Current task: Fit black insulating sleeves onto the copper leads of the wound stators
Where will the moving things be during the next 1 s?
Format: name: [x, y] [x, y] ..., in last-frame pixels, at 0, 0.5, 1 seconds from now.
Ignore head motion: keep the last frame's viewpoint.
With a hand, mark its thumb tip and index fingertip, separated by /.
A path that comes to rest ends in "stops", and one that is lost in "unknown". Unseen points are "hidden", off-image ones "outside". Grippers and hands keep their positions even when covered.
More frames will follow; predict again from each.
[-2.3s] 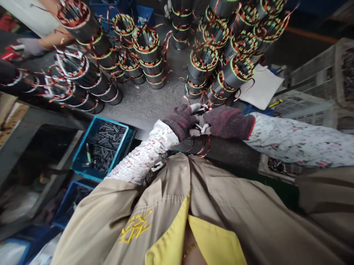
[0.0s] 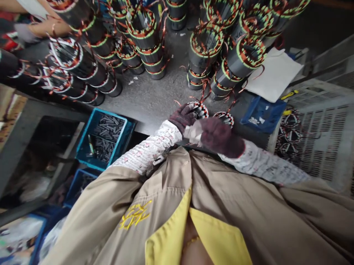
left hand: [193, 127]/[198, 125] [206, 128]/[207, 108] [190, 117]/[189, 107]

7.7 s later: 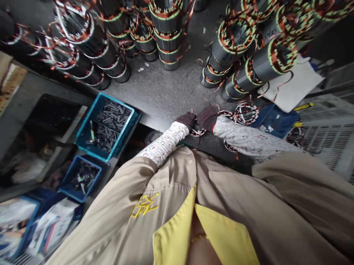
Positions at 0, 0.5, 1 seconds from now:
left hand: [192, 122]/[193, 118] [193, 131]/[195, 119] [193, 136]/[193, 127]
right hand: [202, 120]/[202, 119] [201, 130]/[199, 128] [208, 134]/[204, 128]

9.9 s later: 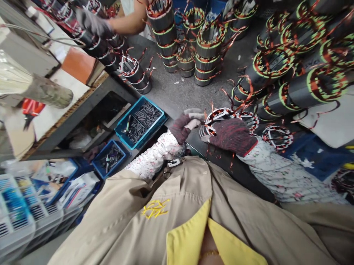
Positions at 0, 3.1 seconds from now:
left hand: [200, 119]/[198, 118] [156, 112]/[158, 109]
right hand: [209, 137]/[215, 132] [216, 139]/[215, 129]

